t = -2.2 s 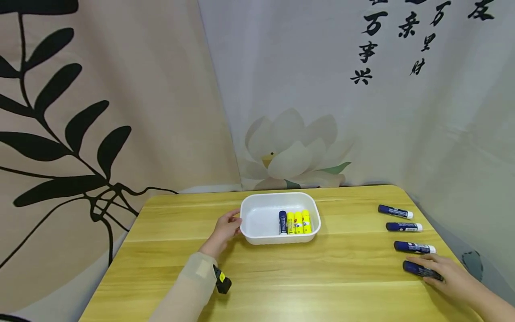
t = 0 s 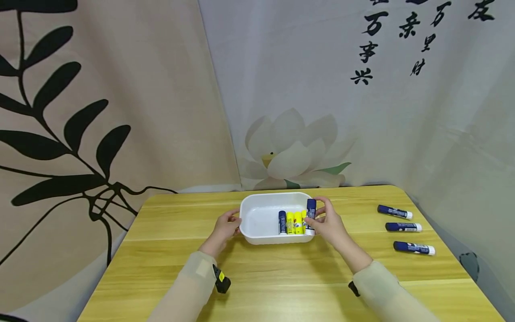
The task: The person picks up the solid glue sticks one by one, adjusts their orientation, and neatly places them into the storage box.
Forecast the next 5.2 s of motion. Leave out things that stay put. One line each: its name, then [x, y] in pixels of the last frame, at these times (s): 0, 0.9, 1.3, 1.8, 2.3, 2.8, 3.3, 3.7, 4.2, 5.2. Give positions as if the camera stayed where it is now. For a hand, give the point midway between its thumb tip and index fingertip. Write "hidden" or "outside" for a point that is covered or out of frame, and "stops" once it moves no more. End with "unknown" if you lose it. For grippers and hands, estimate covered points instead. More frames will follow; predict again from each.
blue glue stick with white base: [311, 216] [271, 218] [271, 219] [271, 221] stops
blue glue stick with white base: [414, 248] [414, 248] [414, 248] [414, 248] [414, 248] [414, 248] [414, 248] [414, 249] [412, 248] [383, 235]
right hand: [305, 207] [266, 213] [267, 220] [266, 220] [276, 213] [328, 227] [383, 237] [397, 245] [397, 244] [373, 225]

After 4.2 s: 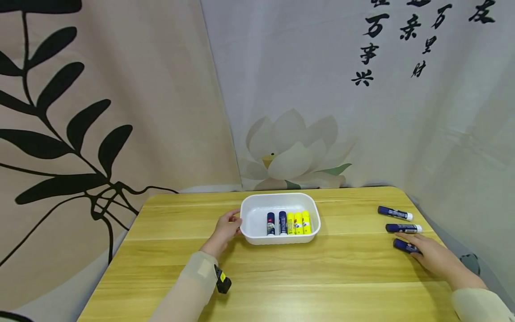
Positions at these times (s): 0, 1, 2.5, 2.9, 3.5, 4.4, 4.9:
blue glue stick with white base: [412, 249] [383, 236] [298, 212] [269, 217] [261, 220] [265, 223] [267, 224]
right hand: [397, 245] [373, 225] [293, 204] [263, 208] [253, 216] [255, 220] [273, 213]

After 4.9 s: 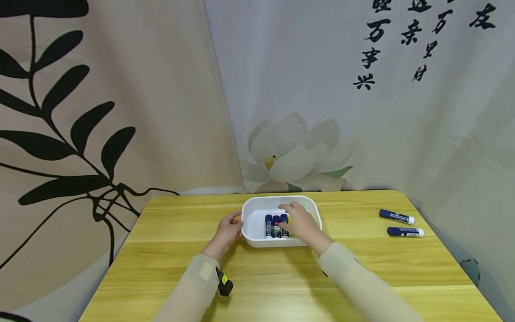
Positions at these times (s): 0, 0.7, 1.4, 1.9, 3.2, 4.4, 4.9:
blue glue stick with white base: [406, 232] [406, 232] [404, 232] [403, 235] [356, 221] [284, 217] [259, 220]
right hand: [274, 216] [346, 227] [394, 230] [393, 230] [349, 211] [278, 208] [251, 216]

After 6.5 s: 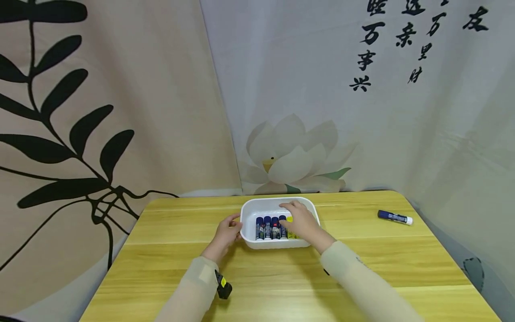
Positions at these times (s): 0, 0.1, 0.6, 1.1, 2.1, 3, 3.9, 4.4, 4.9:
blue glue stick with white base: [395, 217] [395, 217] [395, 217] [393, 216] [387, 221] [354, 210] [307, 212] [273, 217] [255, 223]
right hand: [275, 213] [281, 212] [328, 210] [374, 212] [381, 216] [346, 204] [300, 207] [268, 210] [248, 216]

